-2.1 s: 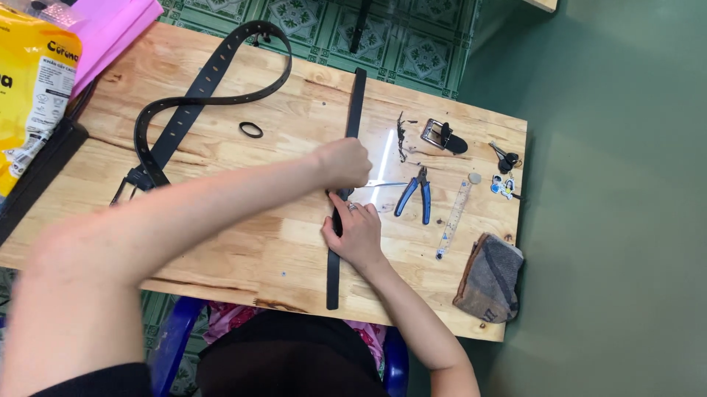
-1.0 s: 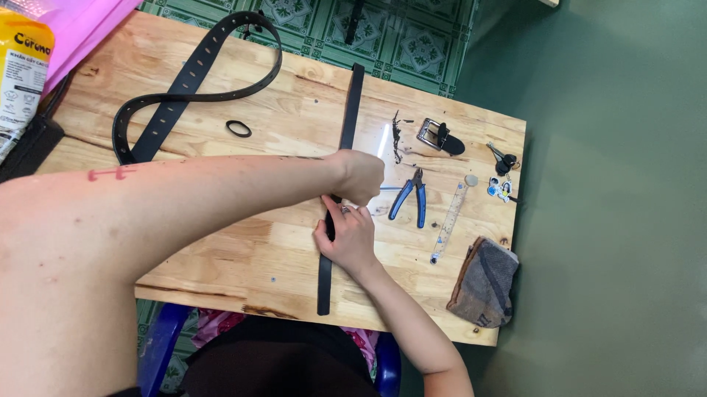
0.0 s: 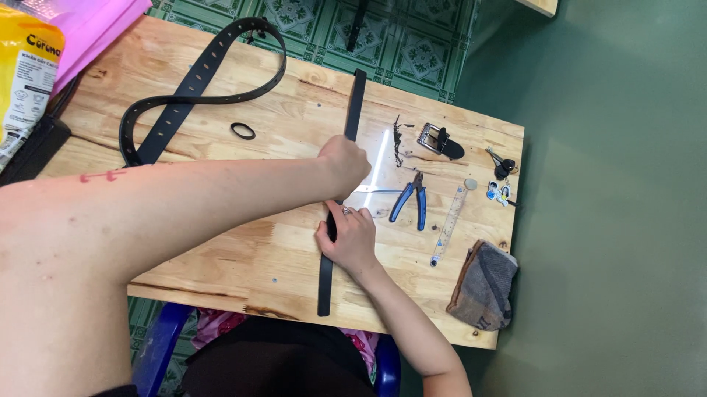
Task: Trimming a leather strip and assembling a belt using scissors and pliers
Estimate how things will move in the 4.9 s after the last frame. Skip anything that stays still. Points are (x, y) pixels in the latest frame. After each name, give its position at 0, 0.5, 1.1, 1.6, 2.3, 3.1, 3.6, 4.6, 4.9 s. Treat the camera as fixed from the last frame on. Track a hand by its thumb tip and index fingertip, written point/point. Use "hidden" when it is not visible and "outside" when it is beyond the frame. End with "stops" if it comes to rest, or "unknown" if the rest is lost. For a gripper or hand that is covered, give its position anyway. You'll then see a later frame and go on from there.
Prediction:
black leather strip: (336, 205) (336, 204) (332, 216) (334, 205) (331, 215) (338, 200) (333, 219) (335, 193) (339, 191)
green-handled screwdriver: hidden hidden hidden hidden hidden hidden hidden (335, 169) (354, 175)
left hand: (347, 174)/(342, 177) (352, 169)/(347, 177) (345, 175)/(342, 178) (347, 172)/(344, 178) (344, 175)/(337, 176) (347, 169)/(346, 178) (350, 179)/(351, 186) (345, 174)/(348, 175) (359, 180)/(359, 182)
right hand: (322, 225)/(324, 202) (322, 223)/(326, 202) (323, 224)/(326, 204) (321, 225)/(324, 202) (320, 222)/(324, 205) (321, 221)/(324, 201) (322, 223)/(333, 223) (329, 218)/(330, 205) (377, 173)/(377, 169)

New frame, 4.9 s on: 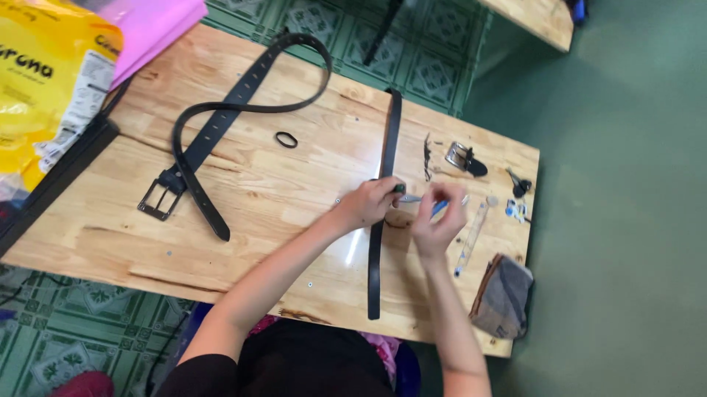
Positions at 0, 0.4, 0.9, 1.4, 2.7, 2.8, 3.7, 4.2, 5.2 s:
black leather strip: (382, 204) (382, 206) (377, 229) (376, 228) (383, 201) stops
blue-handled pliers: (439, 206) (439, 206) (439, 206) (439, 206) (446, 213) (448, 215) (446, 206) (407, 189) (412, 192)
right hand: (430, 190)/(430, 186) (410, 140)/(431, 100) (345, 166)/(387, 91) (337, 176)/(367, 106) (421, 224)/(457, 221) (430, 227)/(456, 225) (435, 211)/(438, 206) (396, 200)/(420, 185) (401, 200)/(419, 172)

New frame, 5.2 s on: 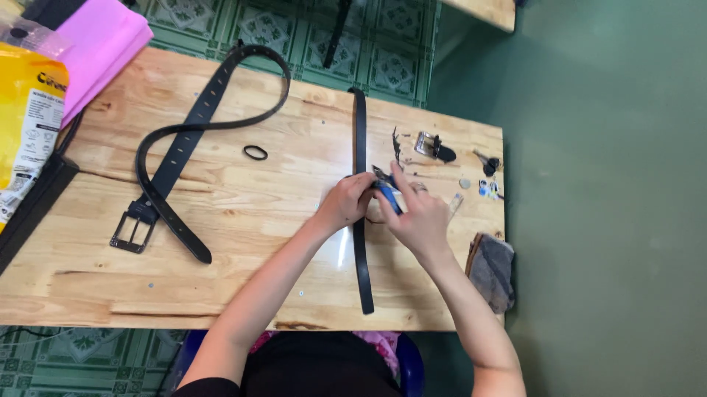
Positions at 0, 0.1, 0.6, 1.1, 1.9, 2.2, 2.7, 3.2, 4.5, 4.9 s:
black leather strip: (359, 202) (359, 203) (360, 204) (360, 203) (364, 198) (363, 198) (361, 197) (358, 190) (346, 181) (348, 185)
green-handled screwdriver: (375, 185) (376, 185) (375, 184) (374, 183) (370, 184) (377, 184) (395, 186) (416, 191) (386, 200) (388, 198)
blue-handled pliers: (387, 187) (407, 188) (433, 187) (438, 208) stops
left hand: (380, 187)/(378, 188) (380, 188)/(378, 191) (381, 188)/(378, 192) (379, 185)/(379, 188) (371, 187)/(377, 185) (378, 185)/(378, 185) (364, 215)/(347, 206) (363, 207)/(359, 178) (352, 181)/(360, 171) (352, 187)/(357, 175)
right hand: (377, 196)/(391, 167) (391, 192)/(409, 160) (416, 193)/(439, 166) (422, 214)/(457, 204) (427, 308)/(425, 330) (372, 195)/(378, 173) (393, 186)/(398, 174) (424, 193)/(427, 187) (381, 202)/(393, 209) (387, 198)/(391, 195)

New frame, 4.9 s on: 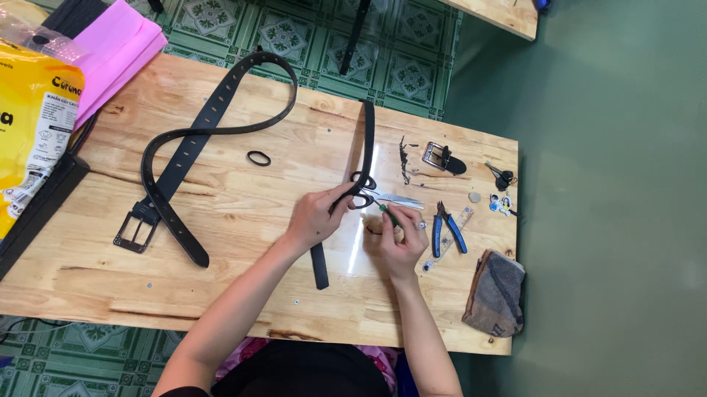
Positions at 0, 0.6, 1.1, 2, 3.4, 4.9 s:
black leather strip: (346, 195) (341, 196) (329, 188) (328, 181) stops
green-handled screwdriver: (386, 211) (372, 208) (355, 193) (343, 190) (337, 187) (344, 187)
left hand: (350, 198)/(356, 185) (343, 202)/(349, 189) (334, 186)/(339, 178) (325, 185)/(335, 173) (318, 190)/(330, 176) (325, 183)/(333, 169)
right hand: (385, 211)/(389, 208) (375, 213)/(373, 202) (362, 199)/(358, 190) (352, 199)/(344, 187) (355, 194)/(339, 185) (345, 187)/(341, 182)

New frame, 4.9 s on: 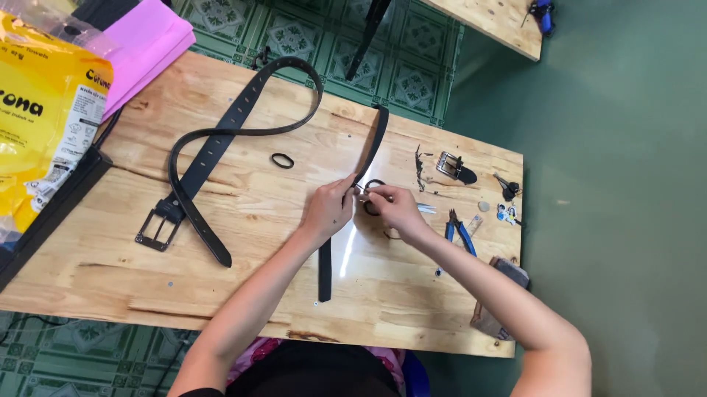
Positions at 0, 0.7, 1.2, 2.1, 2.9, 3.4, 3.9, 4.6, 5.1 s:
right hand: (369, 194)/(364, 189) (391, 206)/(382, 190) (391, 210)/(382, 194) (389, 203)/(380, 192) (376, 201)/(378, 194) (385, 204)/(378, 195) (378, 200)/(376, 203) (372, 197)/(369, 197) (369, 193)/(367, 193)

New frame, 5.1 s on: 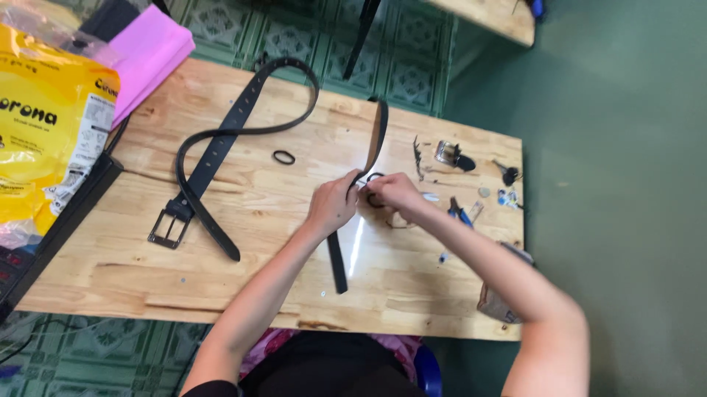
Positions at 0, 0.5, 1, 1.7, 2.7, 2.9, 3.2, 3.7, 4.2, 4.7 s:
black leather strip: (353, 183) (350, 192) (368, 196) (351, 192) (375, 195) (375, 196) (377, 195) (377, 194) (348, 194) (358, 196)
green-handled screwdriver: (368, 189) (409, 205) (414, 213) (413, 214) (413, 214) (411, 215) (411, 214) (409, 216) (421, 203) (448, 209)
left hand: (356, 189)/(361, 173) (361, 187)/(363, 179) (380, 196)/(382, 190) (358, 186)/(353, 171) (374, 197)/(378, 190) (374, 198)/(378, 190) (375, 199)/(379, 191) (375, 198)/(378, 191) (358, 177)/(358, 170) (368, 185)/(362, 181)
right hand: (367, 185)/(365, 185) (401, 200)/(395, 194) (403, 206)/(400, 203) (404, 206)/(400, 201) (400, 207)/(400, 203) (397, 209)/(397, 204) (398, 207)/(397, 203) (397, 209)/(396, 204) (416, 202)/(417, 198) (376, 215)/(377, 203)

